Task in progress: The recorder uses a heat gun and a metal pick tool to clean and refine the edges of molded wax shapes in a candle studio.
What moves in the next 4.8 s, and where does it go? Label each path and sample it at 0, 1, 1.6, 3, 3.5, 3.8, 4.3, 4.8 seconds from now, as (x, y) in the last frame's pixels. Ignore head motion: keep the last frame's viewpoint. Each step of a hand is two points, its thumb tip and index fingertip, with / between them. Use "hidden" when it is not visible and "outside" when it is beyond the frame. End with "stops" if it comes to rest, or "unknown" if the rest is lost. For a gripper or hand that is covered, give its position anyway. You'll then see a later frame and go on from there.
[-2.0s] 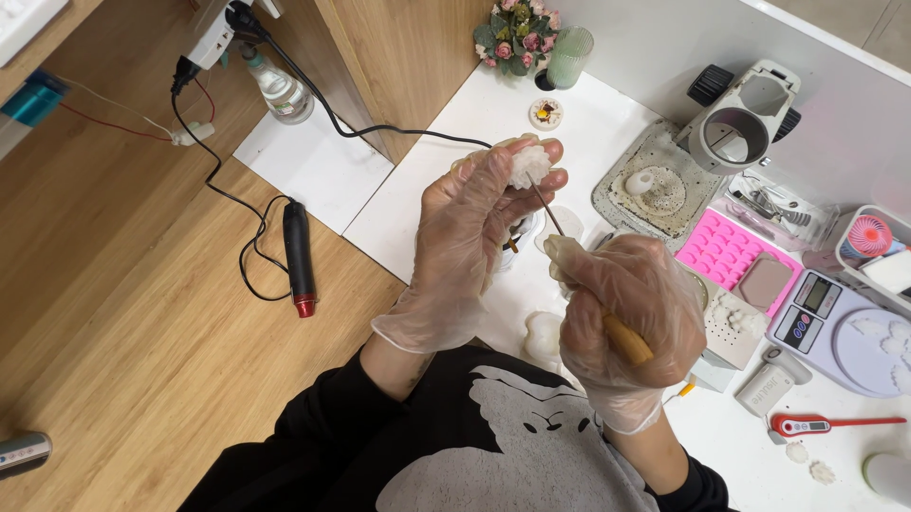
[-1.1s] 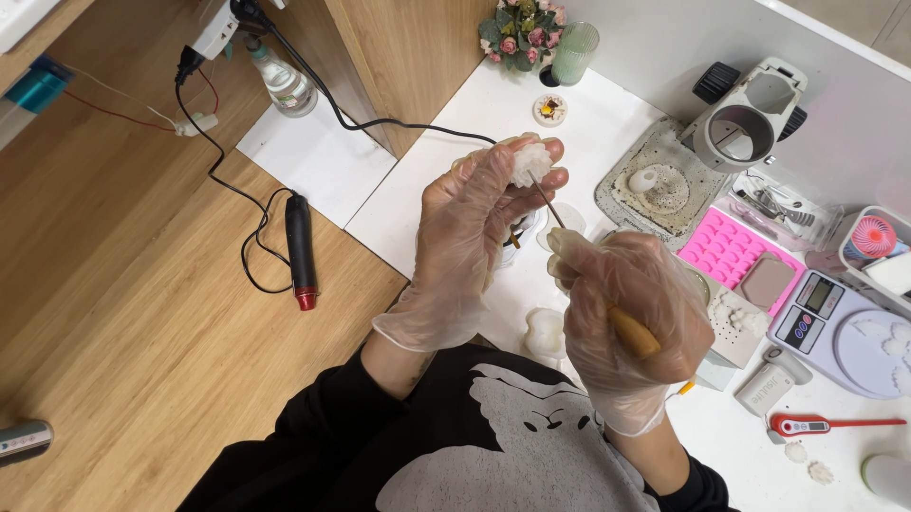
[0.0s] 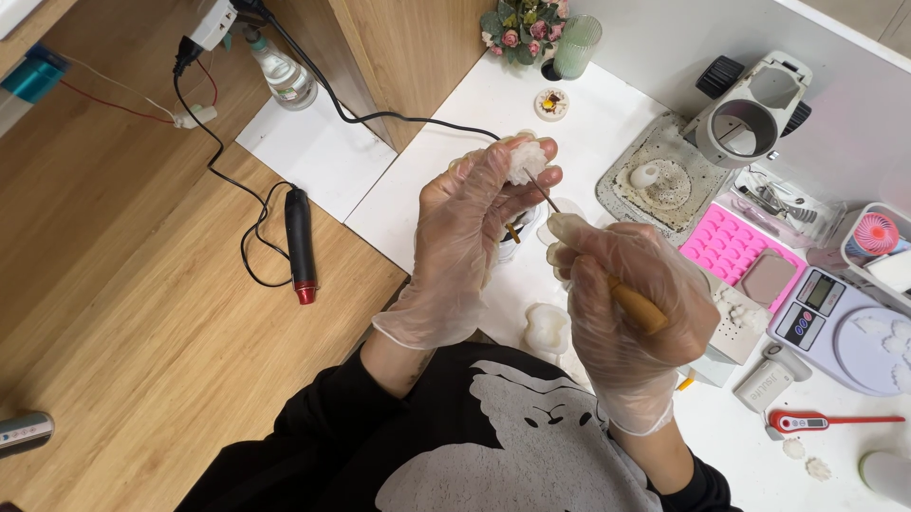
white wax flower: (525, 162) (519, 166) (547, 218) (527, 196) (529, 196) (530, 196) (530, 194) (510, 176)
metal pick with wooden handle: (592, 259) (645, 232) (640, 202) (612, 274) (613, 273) (608, 272) (604, 267) (688, 251)
left hand: (493, 150)/(531, 141) (483, 150)/(525, 132) (559, 233)/(571, 178) (557, 211)/(550, 149) (559, 209)/(550, 149) (559, 209)/(550, 148) (560, 206)/(549, 153) (529, 175)/(535, 151)
right hand: (579, 240)/(584, 228) (676, 248)/(662, 233) (695, 197)/(647, 195) (620, 277)/(628, 247) (624, 268)/(626, 245) (610, 258)/(622, 255) (590, 247)/(610, 236) (726, 272)/(702, 255)

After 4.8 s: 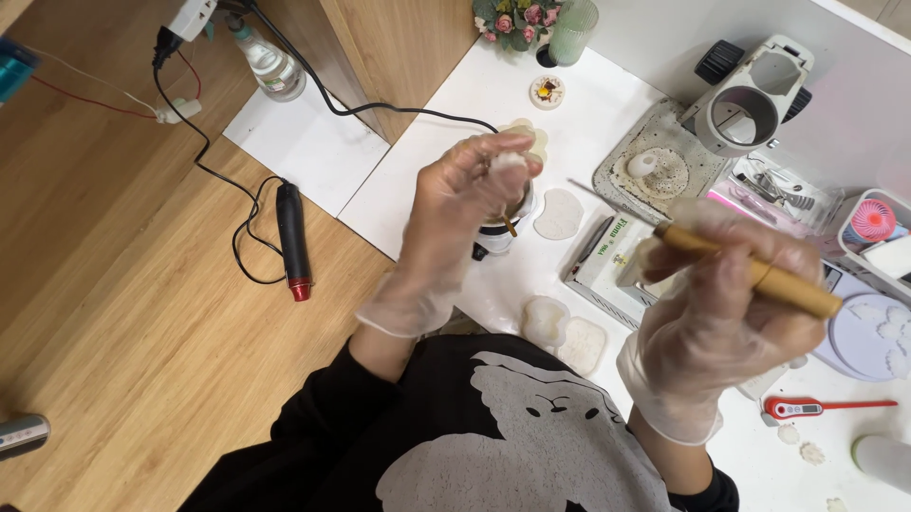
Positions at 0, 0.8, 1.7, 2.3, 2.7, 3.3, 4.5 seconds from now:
white wax flower: (505, 166) (495, 180) (487, 177) (473, 160) stops
metal pick with wooden handle: (688, 240) (584, 219) (548, 232) (523, 219) (524, 218) (519, 217) (512, 211)
left hand: (524, 165)/(530, 140) (470, 141)/(516, 147) (453, 141)/(522, 143) (444, 146)/(506, 107) (443, 154)/(502, 104) (442, 152)/(501, 103) (449, 151)/(487, 132)
right hand: (727, 262)/(702, 245) (601, 217)/(598, 207) (540, 239)/(537, 228) (519, 223)/(520, 204) (516, 224)/(522, 209) (515, 223)/(522, 211) (525, 220)/(510, 219)

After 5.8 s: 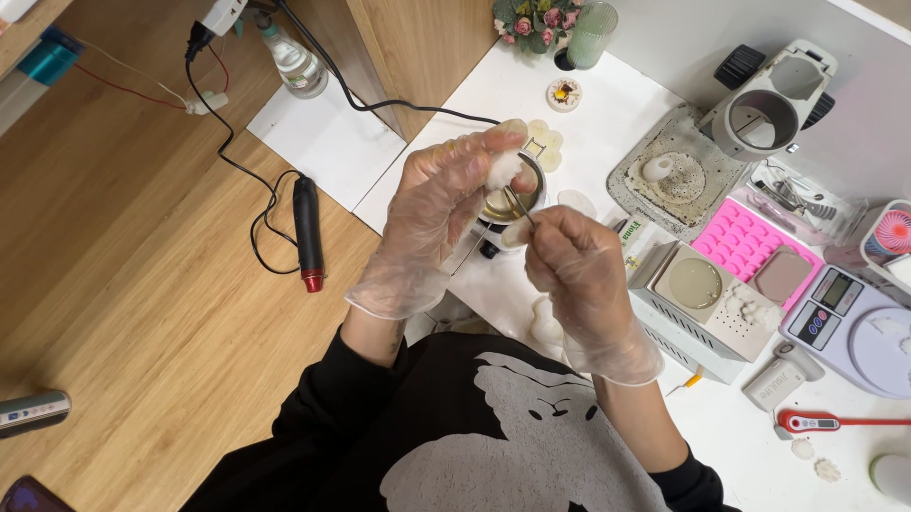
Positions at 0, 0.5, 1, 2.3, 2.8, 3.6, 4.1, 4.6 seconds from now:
white wax flower: (503, 171) (523, 208) (519, 205) (418, 205) (369, 242) (351, 234) (354, 234) (358, 231)
metal pick with wooden handle: (528, 218) (540, 235) (543, 237) (491, 241) (413, 269) (389, 254) stops
left hand: (477, 157)/(521, 145) (508, 213)/(537, 178) (498, 211)/(537, 176) (391, 187)/(442, 189) (356, 205)/(391, 241) (340, 201)/(364, 233) (344, 195)/(374, 235) (346, 190)/(375, 229)
right hand: (548, 226)/(519, 245) (547, 246)/(535, 240) (553, 246)/(538, 245) (491, 244)/(495, 226) (421, 285)/(423, 276) (402, 275)/(400, 262) (399, 258)/(387, 279) (400, 261)/(396, 267)

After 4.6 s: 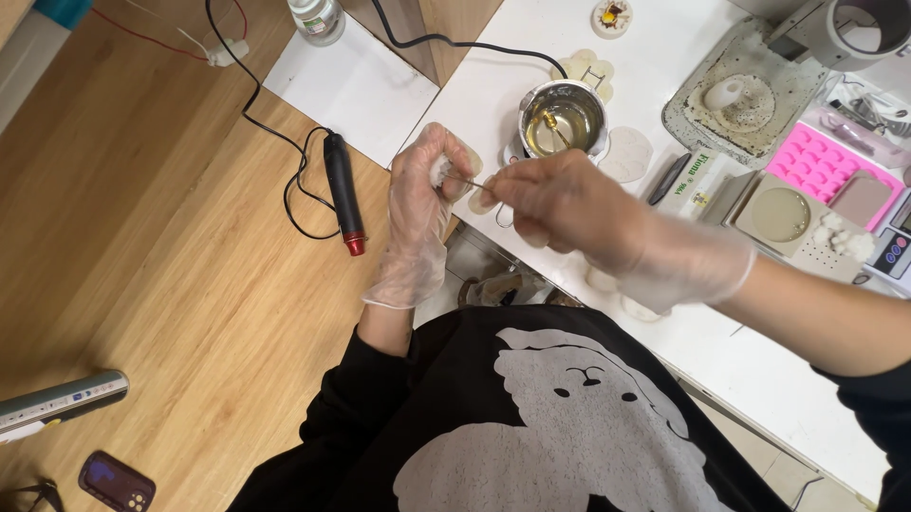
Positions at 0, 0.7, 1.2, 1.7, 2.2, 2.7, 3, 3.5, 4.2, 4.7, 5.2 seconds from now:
white wax flower: (441, 171) (448, 149) (451, 137) (453, 143) (443, 143) (446, 144) (443, 139) stops
metal pick with wooden handle: (488, 189) (498, 170) (502, 160) (493, 163) (480, 163) (488, 164) (507, 171) (493, 155) (491, 159) (492, 153) (484, 155)
left hand: (427, 125)/(457, 168) (435, 98)/(463, 147) (440, 86)/(468, 137) (439, 92)/(470, 143) (430, 94)/(460, 142) (438, 95)/(466, 143) (429, 88)/(461, 140) (433, 88)/(462, 133) stops
right hand: (502, 195)/(490, 205) (508, 178)/(493, 188) (508, 170)/(496, 174) (526, 195)/(523, 167) (502, 193)/(491, 172) (507, 201)/(499, 182) (510, 156)/(482, 188) (504, 153)/(485, 187) (505, 152)/(481, 185) (504, 148)/(488, 182) (493, 178)/(495, 162)

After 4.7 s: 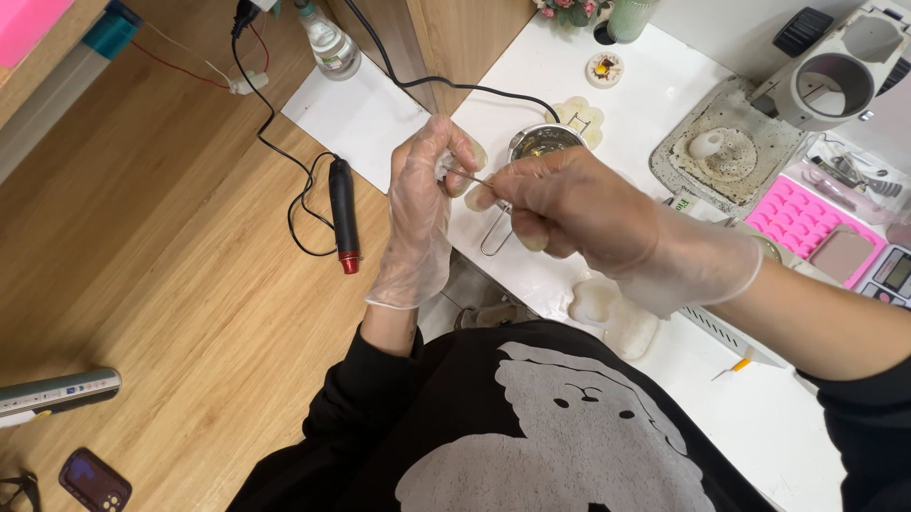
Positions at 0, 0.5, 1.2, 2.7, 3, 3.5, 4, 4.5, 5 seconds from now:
white wax flower: (446, 165) (445, 166) (485, 183) (518, 186) (518, 181) (516, 179) (515, 177) (501, 144) (521, 134)
metal pick with wooden handle: (490, 185) (482, 186) hidden (560, 230) hidden hidden hidden (601, 161) (586, 180)
left hand: (434, 116)/(463, 164) (434, 118)/(463, 164) (535, 179)/(533, 183) (570, 190)/(574, 184) (568, 184)/(558, 188) (573, 187)/(568, 178) (568, 188)/(558, 185) (543, 129)/(512, 114) (565, 118)/(545, 109)
right hand: (501, 181)/(485, 212) (489, 208)/(492, 193) (536, 210)/(515, 223) (553, 219)/(546, 212) (551, 215)/(551, 211) (553, 208)/(559, 211) (559, 198)/(570, 197) (616, 183)/(608, 179) (610, 204)/(612, 181)

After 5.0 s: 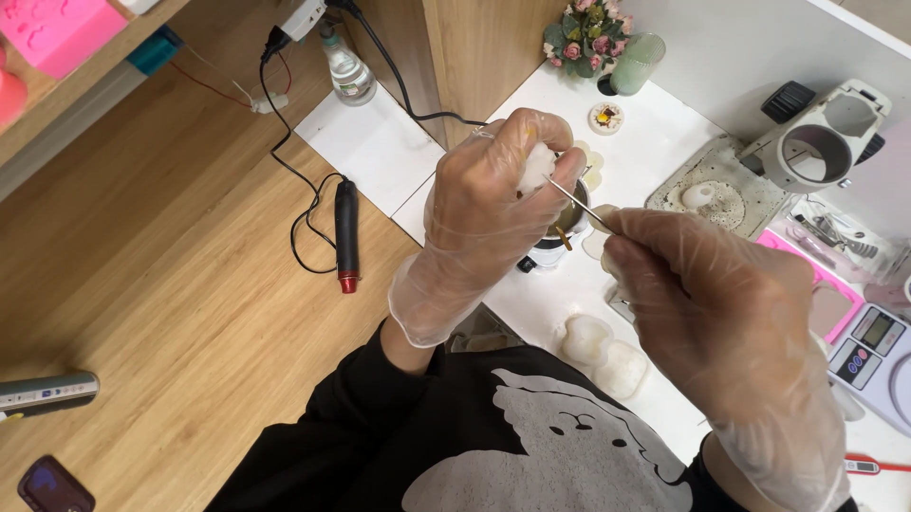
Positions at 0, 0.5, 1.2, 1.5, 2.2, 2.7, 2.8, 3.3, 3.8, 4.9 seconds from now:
white wax flower: (537, 168) (551, 173) (529, 172) (466, 157) (473, 182) (469, 188) (461, 188) (428, 180) (427, 174) (431, 163)
metal pick with wooden handle: (595, 216) (601, 220) (614, 217) (608, 204) (520, 219) (506, 223) (497, 225) (455, 214) (459, 212) (504, 246)
left hand: (580, 156)/(561, 147) (581, 154)/(565, 147) (559, 162)/(541, 164) (454, 128)/(487, 148) (468, 154)/(504, 155) (463, 157)/(508, 174) (455, 156)/(499, 174) (425, 150)/(462, 172) (421, 146)/(463, 165) (416, 142)/(445, 146)
right hand: (616, 240)/(620, 219) (620, 247)/(627, 218) (635, 247)/(631, 223) (625, 234)/(618, 206) (537, 238)/(519, 217) (517, 241)/(502, 208) (507, 238)/(492, 209) (461, 226)/(455, 207) (464, 224)/(462, 211) (528, 271)/(524, 245)

